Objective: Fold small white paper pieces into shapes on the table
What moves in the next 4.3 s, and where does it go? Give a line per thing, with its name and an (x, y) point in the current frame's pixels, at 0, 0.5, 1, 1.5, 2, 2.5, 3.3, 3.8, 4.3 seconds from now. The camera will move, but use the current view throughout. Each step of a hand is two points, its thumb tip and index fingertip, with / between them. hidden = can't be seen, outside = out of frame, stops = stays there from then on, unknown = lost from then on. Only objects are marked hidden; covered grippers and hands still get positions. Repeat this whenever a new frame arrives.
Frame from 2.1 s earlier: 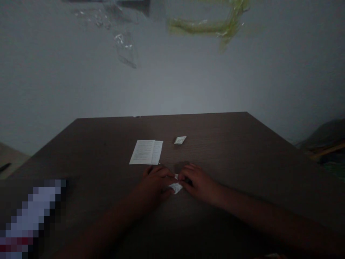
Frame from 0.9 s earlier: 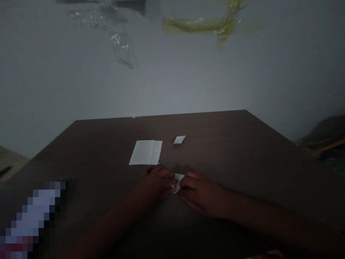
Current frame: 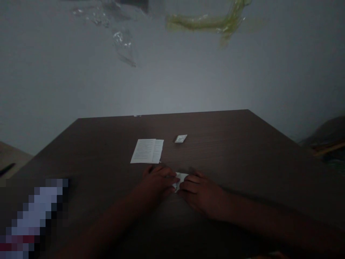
right hand: (183, 196)/(178, 197) (183, 191)/(182, 191) (188, 180)/(185, 178) (186, 183)/(184, 180) (184, 188)/(184, 184) (186, 182)/(186, 180) (185, 182)/(187, 182) (179, 184)/(181, 183) (185, 175)/(186, 172)

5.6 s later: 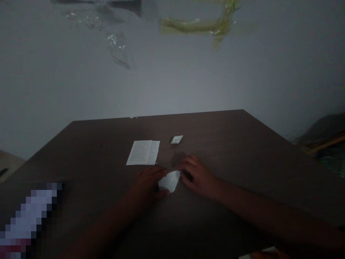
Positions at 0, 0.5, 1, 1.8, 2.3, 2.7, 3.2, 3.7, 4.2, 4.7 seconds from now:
left hand: (163, 190)/(169, 174) (156, 194)/(167, 186) (159, 186)/(166, 188) (165, 181)/(167, 181) (166, 182)/(167, 183) (165, 185)/(166, 184) (163, 184)/(167, 183) stops
right hand: (181, 175)/(178, 174) (179, 192)/(172, 189) (183, 193)/(175, 194) (183, 196)/(174, 197) (182, 198)/(172, 196) (182, 198)/(174, 197) (182, 198)/(174, 197) (180, 193)/(170, 185) (179, 196)/(171, 185) (179, 197)/(171, 185)

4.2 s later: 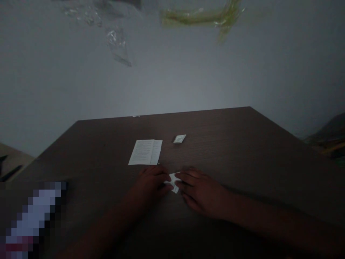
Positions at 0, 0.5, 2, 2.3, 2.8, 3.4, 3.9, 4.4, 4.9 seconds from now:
left hand: (167, 186)/(170, 183) (166, 185)/(171, 183) (167, 189)/(174, 183) (168, 188)/(174, 183) (162, 180)/(171, 181) (163, 196)/(175, 193) (161, 201)/(177, 188) (159, 204)/(177, 187) (161, 209)/(178, 190)
right hand: (182, 197)/(174, 186) (181, 198)/(174, 185) (175, 193)/(172, 188) (174, 191)/(170, 185) (175, 192)/(173, 186) (177, 191)/(173, 186) (184, 185)/(180, 185) (188, 180)/(188, 179) (184, 192)/(179, 191)

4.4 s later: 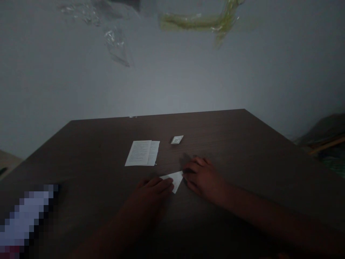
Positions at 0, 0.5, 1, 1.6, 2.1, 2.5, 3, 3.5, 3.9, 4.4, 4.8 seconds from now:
left hand: (156, 206)/(174, 189) (158, 211)/(176, 192) (155, 214)/(175, 199) (164, 192)/(171, 194) (158, 180)/(160, 180) (156, 183)/(166, 180) (157, 207)/(173, 188) (159, 208)/(171, 192) (161, 206)/(172, 192) (160, 202)/(169, 198) (166, 191)/(172, 194)
right hand: (186, 182)/(185, 180) (181, 193)/(176, 192) (185, 189)/(181, 187) (181, 202)/(175, 197) (182, 201)/(174, 197) (184, 200)/(173, 196) (181, 198)/(172, 189) (180, 199)/(173, 189) (181, 200)/(173, 191) (181, 199)/(172, 191) (181, 199)/(175, 195)

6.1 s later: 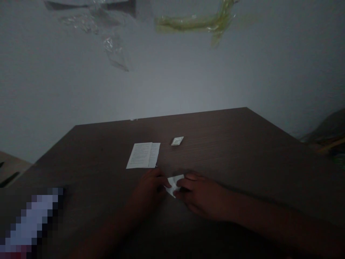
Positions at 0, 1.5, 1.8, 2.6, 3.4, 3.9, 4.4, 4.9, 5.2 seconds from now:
small folded white paper: (174, 185) (177, 190) (178, 193) (178, 193) (173, 184) (172, 184) (172, 183) (175, 182) (176, 182)
left hand: (159, 188)/(168, 190) (168, 200)/(176, 191) (167, 201)/(176, 193) (166, 197)/(174, 197) (169, 184)/(171, 185) (162, 186)/(169, 181) (161, 190)/(172, 186) (163, 190)/(172, 186) (166, 191)/(174, 186)
right hand: (184, 203)/(176, 196) (183, 200)/(180, 193) (183, 206)/(179, 192) (183, 195)/(182, 196) (179, 198)/(172, 189) (182, 199)/(173, 191) (182, 196)/(172, 186) (186, 182)/(179, 175) (186, 175)/(181, 168)

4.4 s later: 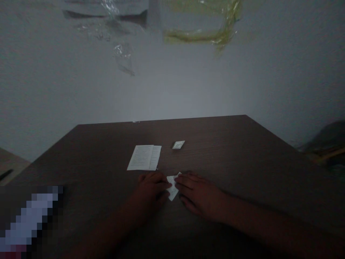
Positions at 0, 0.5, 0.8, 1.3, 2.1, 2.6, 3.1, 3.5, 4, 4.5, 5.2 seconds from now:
small folded white paper: (172, 186) (175, 186) (176, 186) (179, 189) (180, 188) (181, 191) (178, 192) (177, 192) (179, 192) stops
left hand: (161, 193)/(172, 189) (163, 193)/(172, 189) (165, 194)/(174, 190) (170, 197)/(177, 198) (170, 198)/(177, 198) (173, 200)/(181, 200) (171, 201)/(180, 195) (167, 202)/(180, 199) (167, 201)/(179, 198) (167, 207)/(180, 200) (168, 200)/(177, 199)
right hand: (182, 201)/(172, 189) (186, 186)/(179, 179) (186, 179)/(181, 172) (186, 177)/(185, 167) (183, 182)/(184, 175) (187, 175)/(185, 170) (180, 192)/(178, 192) (184, 203)/(183, 206) (186, 202)/(184, 204) (184, 198)/(182, 202) (186, 190)/(181, 186)

